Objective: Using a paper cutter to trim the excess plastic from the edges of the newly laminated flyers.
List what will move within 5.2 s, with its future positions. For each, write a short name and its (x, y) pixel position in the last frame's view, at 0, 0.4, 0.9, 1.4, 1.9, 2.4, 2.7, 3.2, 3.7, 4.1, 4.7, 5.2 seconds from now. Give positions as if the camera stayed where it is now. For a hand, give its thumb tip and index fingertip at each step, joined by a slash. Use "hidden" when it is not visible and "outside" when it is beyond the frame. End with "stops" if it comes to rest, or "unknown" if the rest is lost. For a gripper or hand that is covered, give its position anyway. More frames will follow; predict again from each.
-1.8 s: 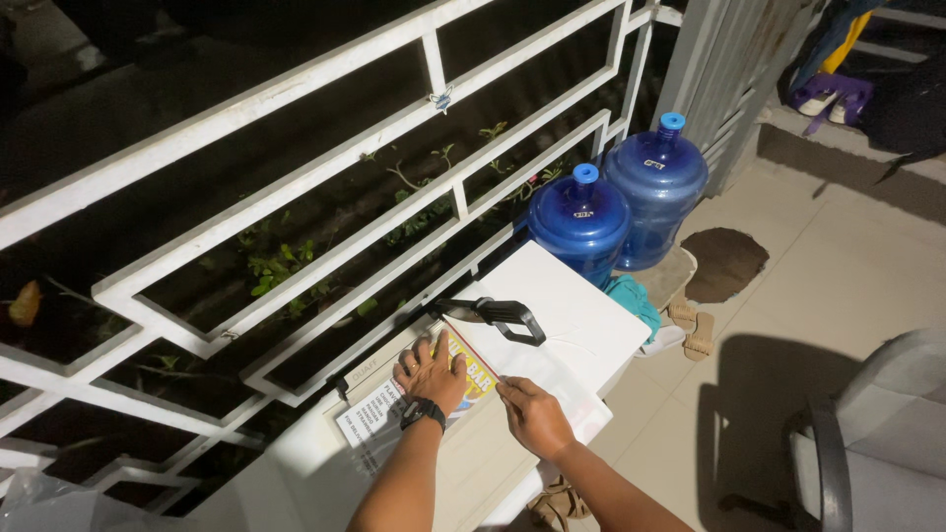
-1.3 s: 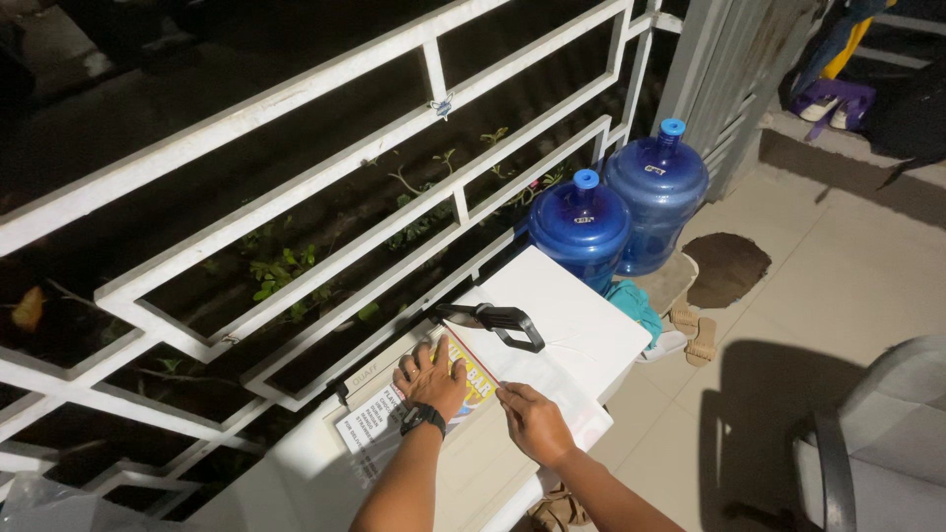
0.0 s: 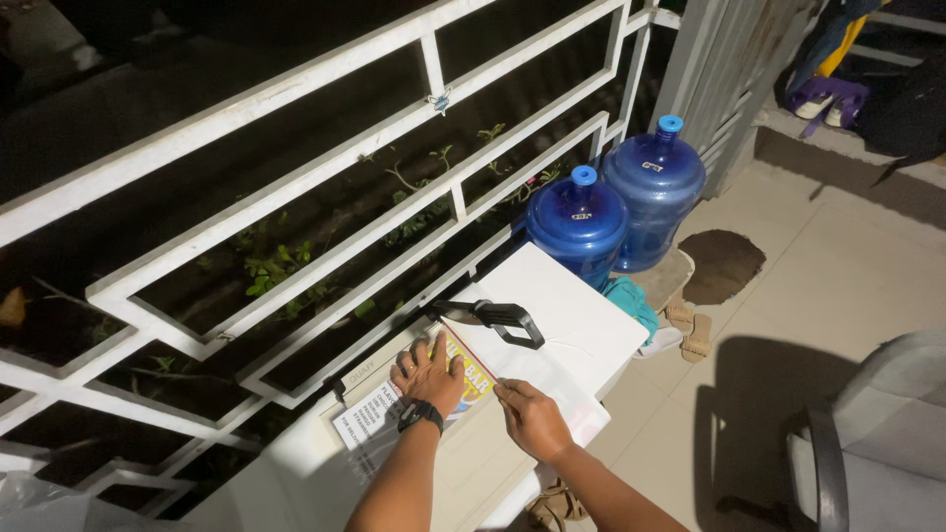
left hand: (455, 358)/(442, 334) (455, 358)/(442, 333) (456, 358)/(442, 334) (456, 358)/(442, 334) (456, 359)/(441, 334) (455, 358)/(442, 334) (456, 358)/(441, 334) (457, 358)/(441, 334) (456, 358)/(442, 334) (456, 357)/(441, 335) (458, 358)/(440, 343) (484, 388)/(440, 341)

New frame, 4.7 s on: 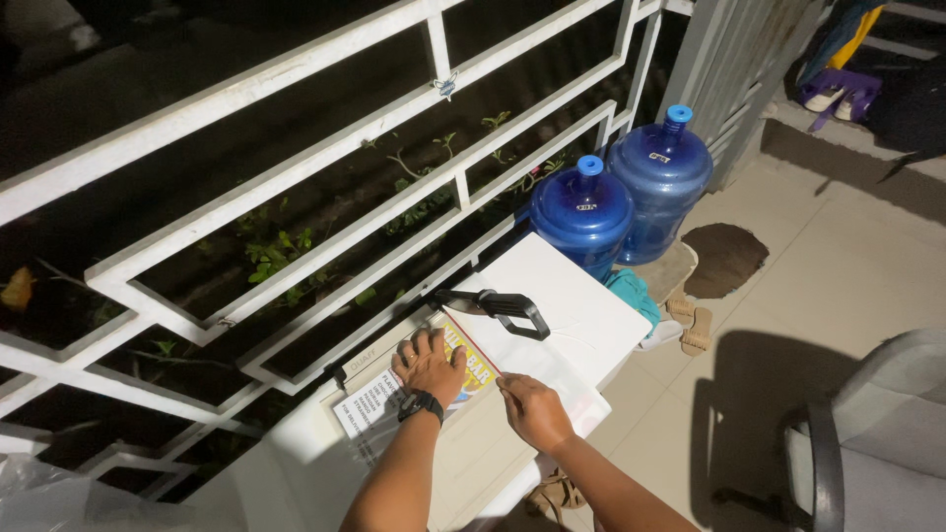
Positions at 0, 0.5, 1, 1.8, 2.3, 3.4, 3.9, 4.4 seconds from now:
left hand: (459, 347)/(441, 332) (485, 378)/(441, 330) stops
right hand: (506, 391)/(497, 380) (505, 389)/(498, 377) (508, 390)/(494, 372) (507, 391)/(495, 372) (501, 381)/(494, 370) (508, 369)/(509, 375) stops

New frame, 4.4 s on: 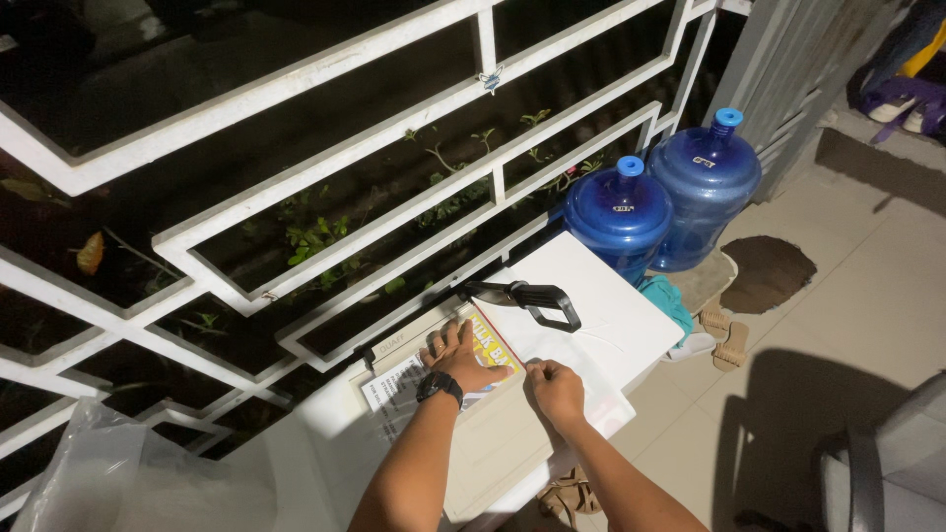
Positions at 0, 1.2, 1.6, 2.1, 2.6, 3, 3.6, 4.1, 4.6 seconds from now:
right hand: (533, 367)/(531, 376) (533, 367)/(531, 375) (534, 368)/(531, 374) (535, 369)/(531, 376) (535, 370)/(530, 376) (534, 370)/(530, 375) (526, 384)/(517, 367) (539, 379)/(533, 364) (532, 364)/(530, 373)

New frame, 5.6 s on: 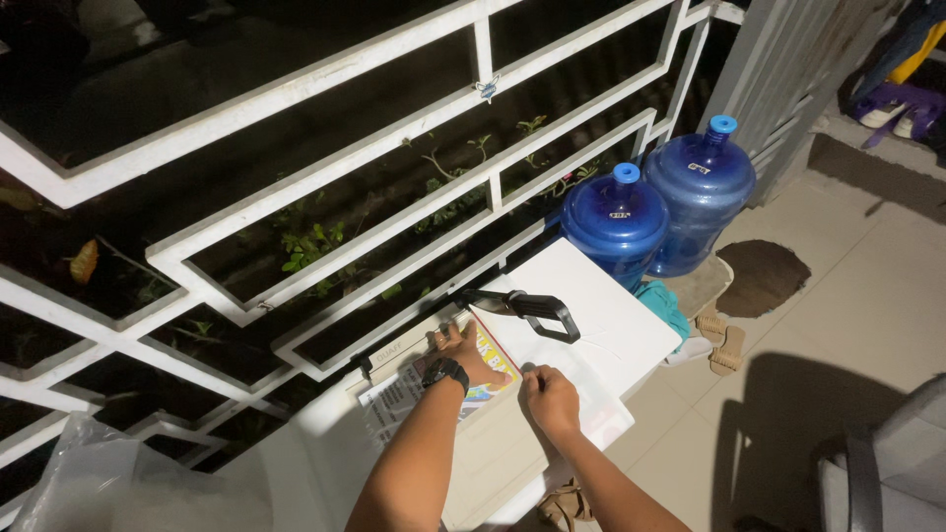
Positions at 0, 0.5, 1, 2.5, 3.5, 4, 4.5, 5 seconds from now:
black paper cutter blade arm: (520, 304) (520, 304) (520, 304) (539, 363) stops
left hand: (510, 377)/(469, 320) (509, 383)/(469, 319) (510, 385)/(464, 322) (477, 372)/(463, 320) (492, 350)/(485, 335) unknown
right hand: (531, 375)/(531, 384) (532, 376)/(530, 385) (531, 376)/(532, 387) (576, 402)/(565, 372) (498, 393)/(495, 392) (499, 395)/(493, 380) (496, 395)/(490, 377) (490, 394)/(484, 377)

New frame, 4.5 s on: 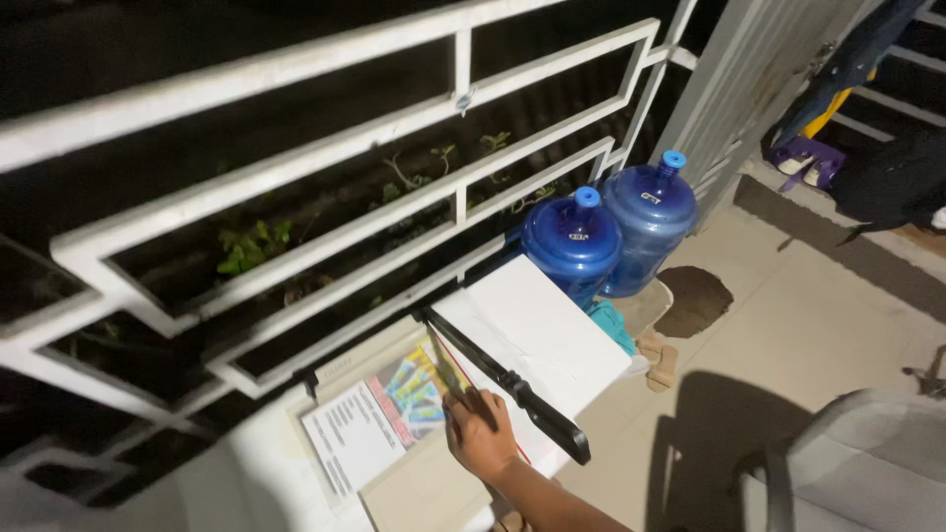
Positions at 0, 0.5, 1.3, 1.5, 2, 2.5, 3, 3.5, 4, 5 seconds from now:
black paper cutter blade arm: (507, 380) (507, 380) (507, 380) (507, 380) (507, 380) (507, 380) (507, 380) (507, 380) (497, 375) (486, 332)
right hand: (449, 413)/(444, 395) (443, 413)/(437, 395) (461, 408)/(455, 391) (466, 416)/(461, 395) (464, 423)/(459, 396) (464, 422)/(458, 395) (464, 423)/(458, 397) (466, 433)/(460, 400) (508, 407)/(511, 377) (457, 432)/(466, 398)

